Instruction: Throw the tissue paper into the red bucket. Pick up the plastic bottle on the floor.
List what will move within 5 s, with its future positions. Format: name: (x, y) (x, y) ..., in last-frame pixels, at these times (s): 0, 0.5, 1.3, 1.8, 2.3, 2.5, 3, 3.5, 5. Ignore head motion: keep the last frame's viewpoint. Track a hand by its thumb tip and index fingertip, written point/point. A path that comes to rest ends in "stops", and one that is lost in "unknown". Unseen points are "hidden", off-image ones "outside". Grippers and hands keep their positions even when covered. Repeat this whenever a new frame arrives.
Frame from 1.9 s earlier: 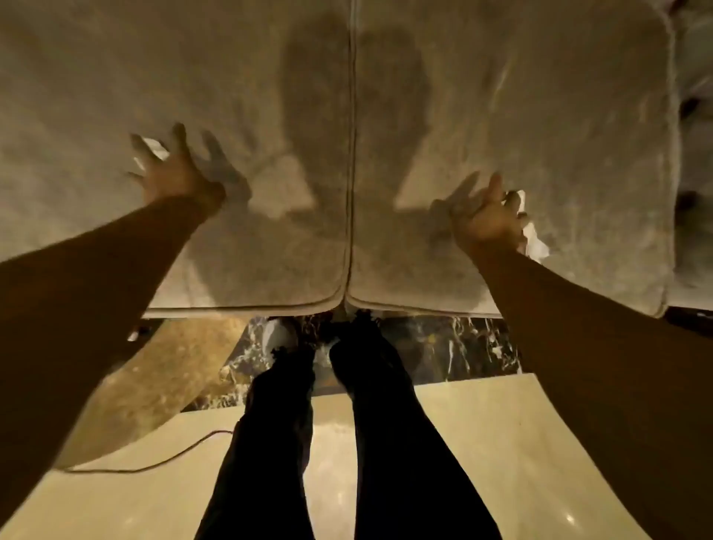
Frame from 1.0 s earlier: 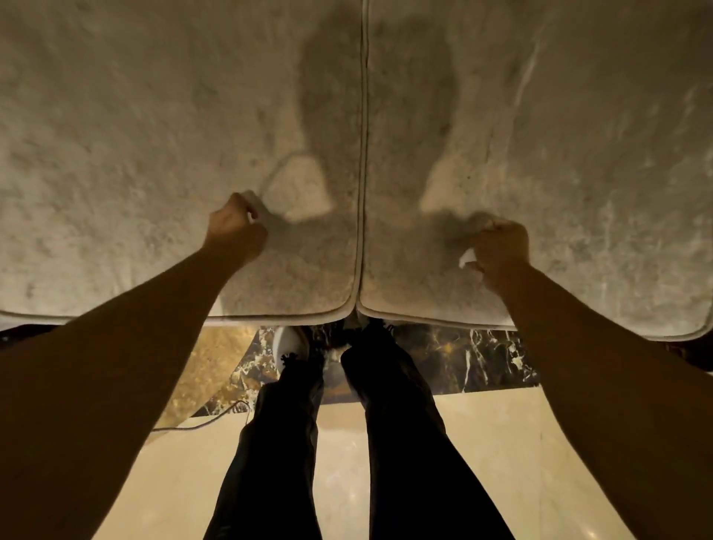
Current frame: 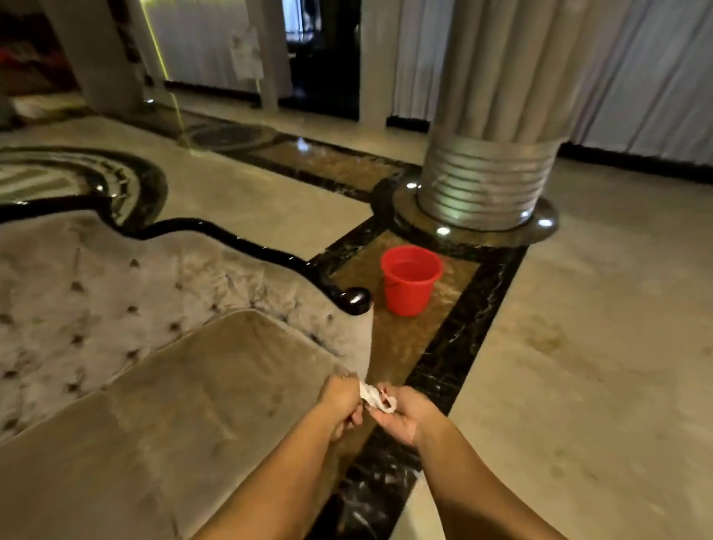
twisted white tissue: (377, 397) (568, 315) (479, 215) (447, 205) (431, 218) (431, 218) hidden hidden hidden
left hand: (354, 379)/(365, 393) (541, 266)/(548, 279) (446, 202)/(451, 204) (427, 184)/(432, 187) (406, 177)/(411, 191) (406, 169)/(408, 186) (420, 208)/(432, 215) (487, 307)/(491, 320) outside
right hand: (384, 387)/(370, 384) (565, 285)/(568, 286) (477, 193)/(476, 193) (448, 181)/(445, 183) (434, 175)/(432, 190) (425, 169)/(424, 182) (419, 202)/(429, 202) (448, 279)/(455, 286) outside

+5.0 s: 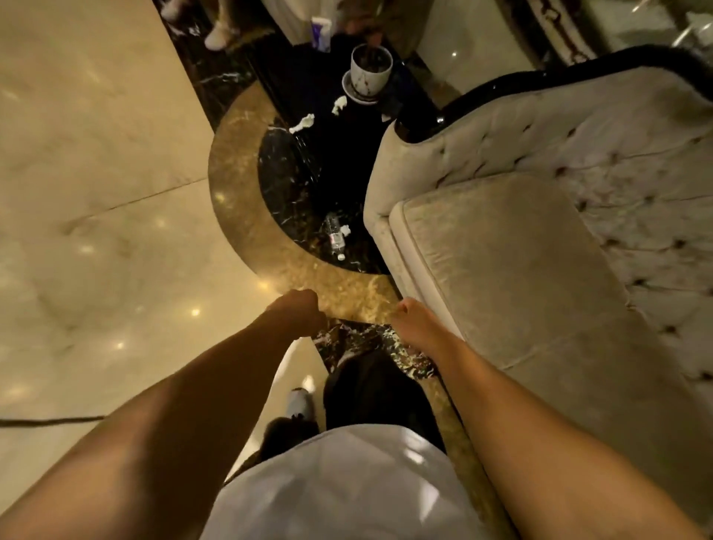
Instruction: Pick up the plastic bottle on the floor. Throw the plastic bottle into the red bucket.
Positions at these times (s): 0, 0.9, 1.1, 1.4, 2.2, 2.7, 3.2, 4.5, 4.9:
clear plastic bottle: (335, 236) (335, 236) (335, 236) (335, 241) (318, 197) (312, 164) (340, 143) outside outside
white tissue scrap: (345, 230) (345, 230) (345, 230) (343, 231) (345, 187) (365, 195) (399, 201) outside outside
left hand: (319, 315)/(305, 321) (330, 230)/(326, 233) (336, 232)/(325, 231) (342, 238)/(328, 241) (326, 194)/(311, 203) (311, 166)/(300, 169) (334, 157)/(327, 143) outside outside
right hand: (391, 315)/(392, 314) (345, 216)/(345, 214) (346, 224)/(344, 219) (344, 232)/(348, 229) (344, 184)/(343, 183) (352, 179)/(356, 180) (383, 179)/(378, 185) outside outside

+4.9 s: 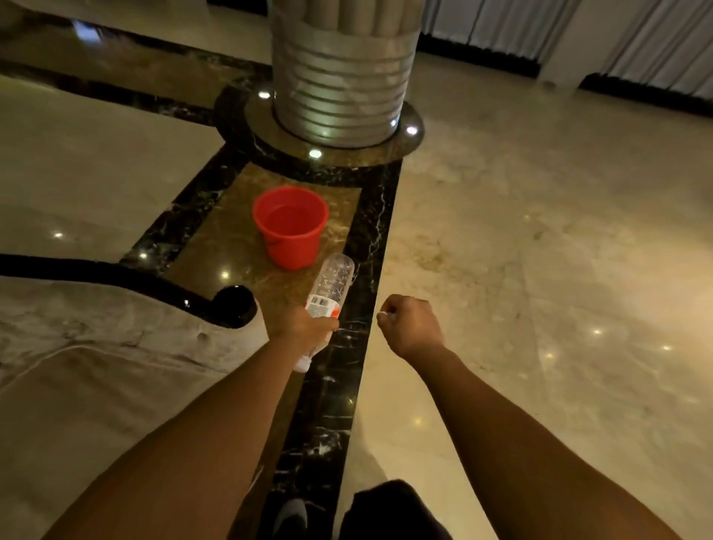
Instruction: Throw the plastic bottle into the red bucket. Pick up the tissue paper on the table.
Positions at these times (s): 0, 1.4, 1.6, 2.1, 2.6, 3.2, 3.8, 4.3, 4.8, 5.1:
clear plastic bottle: (324, 305) hidden (297, 205) (298, 194) (298, 194) hidden hidden hidden hidden hidden
white tissue scrap: (384, 315) (319, 210) (320, 216) (302, 221) (302, 221) hidden hidden hidden hidden hidden
right hand: (382, 312)/(382, 321) (317, 190)/(314, 193) (316, 196)/(313, 198) (326, 202)/(322, 204) (341, 186)/(331, 188) (376, 298)/(355, 308) outside outside unknown

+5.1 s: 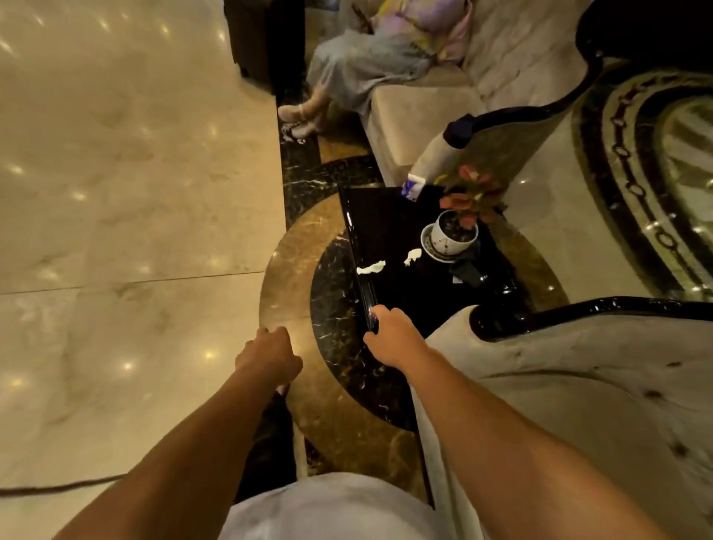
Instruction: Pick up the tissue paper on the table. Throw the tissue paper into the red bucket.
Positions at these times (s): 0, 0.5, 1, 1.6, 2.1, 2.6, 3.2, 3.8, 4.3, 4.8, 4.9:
white tissue wad: (412, 256) (412, 256) (413, 253) (438, 277) (456, 273) (437, 325) hidden hidden hidden hidden hidden
left hand: (298, 357)/(285, 341) (337, 251)/(333, 246) (378, 274)/(388, 261) (388, 259)/(390, 260) (408, 245)/(413, 250) (398, 267)/(397, 275) outside unknown
right hand: (365, 332)/(374, 309) (374, 235)/(384, 228) (406, 259)/(409, 251) (436, 273)/(437, 277) (450, 266)/(453, 272) (433, 311)/(431, 316) outside unknown

